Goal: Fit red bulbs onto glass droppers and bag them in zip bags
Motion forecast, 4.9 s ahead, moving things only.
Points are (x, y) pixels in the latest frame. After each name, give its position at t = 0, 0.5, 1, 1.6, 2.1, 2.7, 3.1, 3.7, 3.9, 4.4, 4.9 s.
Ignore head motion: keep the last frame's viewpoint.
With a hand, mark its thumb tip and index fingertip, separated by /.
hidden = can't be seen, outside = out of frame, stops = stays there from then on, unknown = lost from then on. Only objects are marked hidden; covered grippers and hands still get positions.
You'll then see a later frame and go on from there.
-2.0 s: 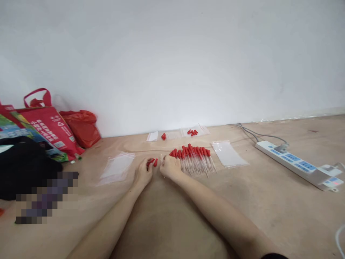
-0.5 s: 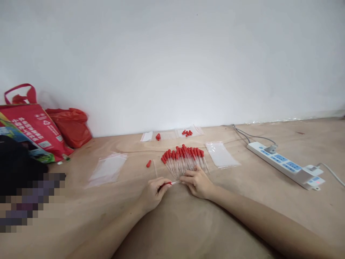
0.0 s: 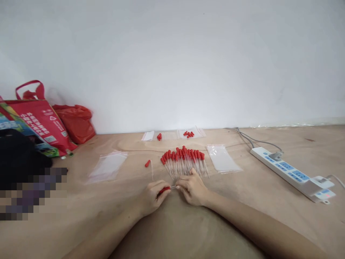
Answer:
red rubber bulb: (165, 189) (167, 170) (170, 154) hidden hidden hidden hidden hidden hidden hidden hidden
glass dropper tube: (175, 187) (177, 175) hidden hidden hidden hidden hidden hidden hidden hidden hidden
red rubber bulb: (147, 164) (147, 164) (147, 166) (142, 163) (165, 182) (167, 182) (168, 187) (169, 190) (170, 189) (170, 176) (179, 150)
glass dropper tube: (152, 170) (152, 170) (152, 170) (146, 165) (179, 179) (176, 182) (175, 186) (176, 188) (176, 188) (177, 184) hidden
left hand: (169, 189)/(171, 192) (159, 174)/(161, 168) (148, 167)/(152, 166) (144, 163)/(146, 162) (167, 184)/(168, 183) (169, 184)/(170, 185) (171, 188)/(172, 190) (173, 191)/(173, 194) (172, 190)/(173, 194) (167, 180)/(170, 174) (159, 175)/(159, 169)
right hand: (179, 187)/(178, 190) (179, 175)/(179, 178) (170, 160)/(171, 159) (154, 168)/(154, 167) (190, 183)/(185, 181) (182, 186)/(177, 183) (183, 186)/(177, 186) (181, 189)/(181, 192) (179, 188)/(179, 192) (184, 180)/(180, 179) (181, 158)/(181, 155)

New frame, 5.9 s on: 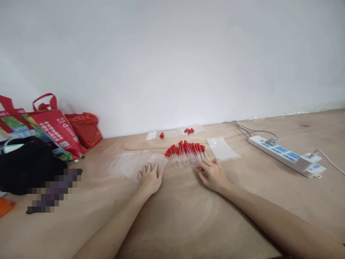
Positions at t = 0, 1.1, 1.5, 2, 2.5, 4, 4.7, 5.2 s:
clear zip bag: (155, 164) (174, 187) (177, 184) (180, 174) (179, 172) (178, 175) (181, 174) (182, 174)
glass dropper with red bulb: hidden hidden hidden (191, 145) (199, 146) (177, 175) (180, 173) (183, 174)
glass dropper with red bulb: hidden hidden hidden hidden hidden (204, 150) (208, 153) (191, 164)
left hand: (162, 170)/(157, 164) (175, 198)/(179, 181) (174, 194)/(175, 173) (175, 181)/(177, 168) (175, 180)/(176, 167) (168, 181)/(171, 173) (172, 181)/(174, 170) (174, 182)/(177, 168)
right hand: (200, 170)/(198, 171) (189, 207)/(182, 193) (194, 209)/(182, 193) (186, 143)/(189, 141) (201, 136)/(201, 137) (183, 143)/(185, 142) (211, 145)/(212, 148) (193, 163)/(195, 163)

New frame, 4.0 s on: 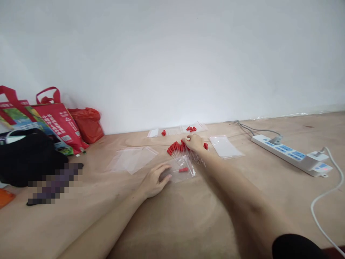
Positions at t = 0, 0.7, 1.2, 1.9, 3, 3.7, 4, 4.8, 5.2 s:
clear zip bag: (181, 170) (183, 169) (184, 169) (185, 171) (175, 178) (176, 167) (183, 163) (181, 171) (184, 168)
glass dropper with red bulb: (180, 170) (182, 169) (186, 170) (183, 173) (173, 181) (178, 171) (182, 169) (182, 171) (183, 173)
glass dropper with red bulb: (206, 147) (211, 150) (193, 161) (183, 169) (173, 177) (179, 168) (183, 166) (182, 169) (184, 170)
left hand: (170, 176)/(173, 169) (174, 176)/(176, 166) (176, 177)/(179, 164) (175, 179)/(178, 171) (164, 182)/(167, 179) (169, 175)/(173, 171) (175, 172)/(179, 166) stops
right hand: (185, 139)/(187, 139) (214, 141)/(215, 145) (195, 159)/(198, 159) (197, 169)/(197, 147) (185, 168)/(180, 149) (186, 141)/(186, 138) (185, 139)/(187, 138) (164, 157)/(158, 155) (207, 141)/(213, 133)

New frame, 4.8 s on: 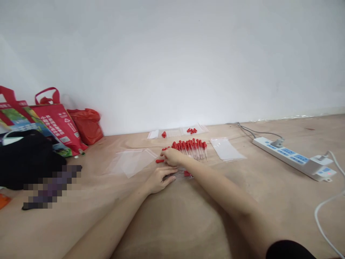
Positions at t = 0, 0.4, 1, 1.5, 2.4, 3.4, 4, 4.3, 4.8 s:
clear zip bag: (182, 175) (186, 171) (187, 171) (188, 174) (189, 175) (188, 175) (187, 175) (186, 175) (189, 180)
glass dropper with red bulb: hidden (213, 144) (195, 164) (188, 171) (188, 172) hidden hidden hidden hidden
glass dropper with red bulb: hidden hidden hidden (206, 150) (213, 153) (188, 170) (187, 170) (187, 170) (190, 174)
glass dropper with red bulb: hidden hidden hidden hidden hidden (205, 149) (203, 148) (209, 149) (211, 157)
glass dropper with red bulb: (163, 161) (167, 156) stops
left hand: (175, 178)/(180, 172) (176, 178)/(181, 171) (178, 180)/(179, 171) (178, 182)/(182, 175) (178, 183)/(181, 171) (178, 184)/(180, 170) (177, 184)/(179, 172) (177, 184)/(180, 172) (178, 189)/(182, 176)
right hand: (165, 160)/(159, 157) (209, 144)/(215, 135) (196, 163)/(198, 163) (206, 153)/(205, 153) (210, 154)/(218, 145) (205, 153)/(204, 152) (202, 153)/(202, 149) (209, 152)/(208, 147) (204, 159)/(213, 148)

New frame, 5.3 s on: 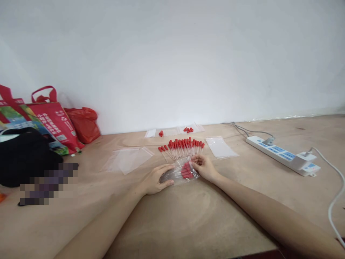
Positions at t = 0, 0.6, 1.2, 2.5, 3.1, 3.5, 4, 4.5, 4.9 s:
clear zip bag: (181, 171) (182, 174) (177, 170) (147, 156) stops
clear zip bag: hidden hidden hidden (124, 154) (182, 177) (185, 177) (179, 169) (182, 171) (183, 171)
glass dropper with red bulb: (189, 163) (182, 168) (180, 164) hidden hidden hidden hidden hidden hidden
left hand: (173, 182)/(176, 168) (173, 184)/(176, 169) (168, 172)/(163, 158) (128, 146)/(128, 143) (175, 189)/(173, 180) (179, 170)/(174, 157) (179, 166)/(175, 168) (182, 167)/(175, 162) (180, 168)/(179, 168)
right hand: (189, 163)/(191, 160) (186, 162)/(190, 163) (186, 161)/(191, 163) (183, 172)/(184, 167) (185, 162)/(184, 166) (189, 172)/(188, 153) (186, 169)/(184, 158) (180, 185)/(180, 157) (180, 185)/(180, 157)

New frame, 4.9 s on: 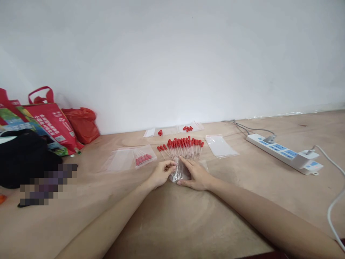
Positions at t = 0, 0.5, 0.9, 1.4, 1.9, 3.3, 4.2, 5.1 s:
glass dropper with red bulb: (161, 153) (161, 153) (161, 153) (161, 153) (161, 149) (178, 173) stops
glass dropper with red bulb: hidden hidden hidden hidden hidden (164, 152) (163, 152) (161, 174)
left hand: (178, 168)/(178, 168) (178, 170)/(177, 177) (166, 161)/(169, 159) (157, 150)/(162, 149) (156, 147)/(158, 149) (170, 176)/(172, 168) (160, 149)/(162, 151) (162, 174)/(161, 177)
right hand: (179, 185)/(179, 157) (181, 188)/(179, 158) (183, 182)/(180, 159) (183, 183)/(178, 159) (182, 183)/(179, 159) (196, 185)/(189, 162) (193, 184)/(187, 164) (193, 185)/(188, 163)

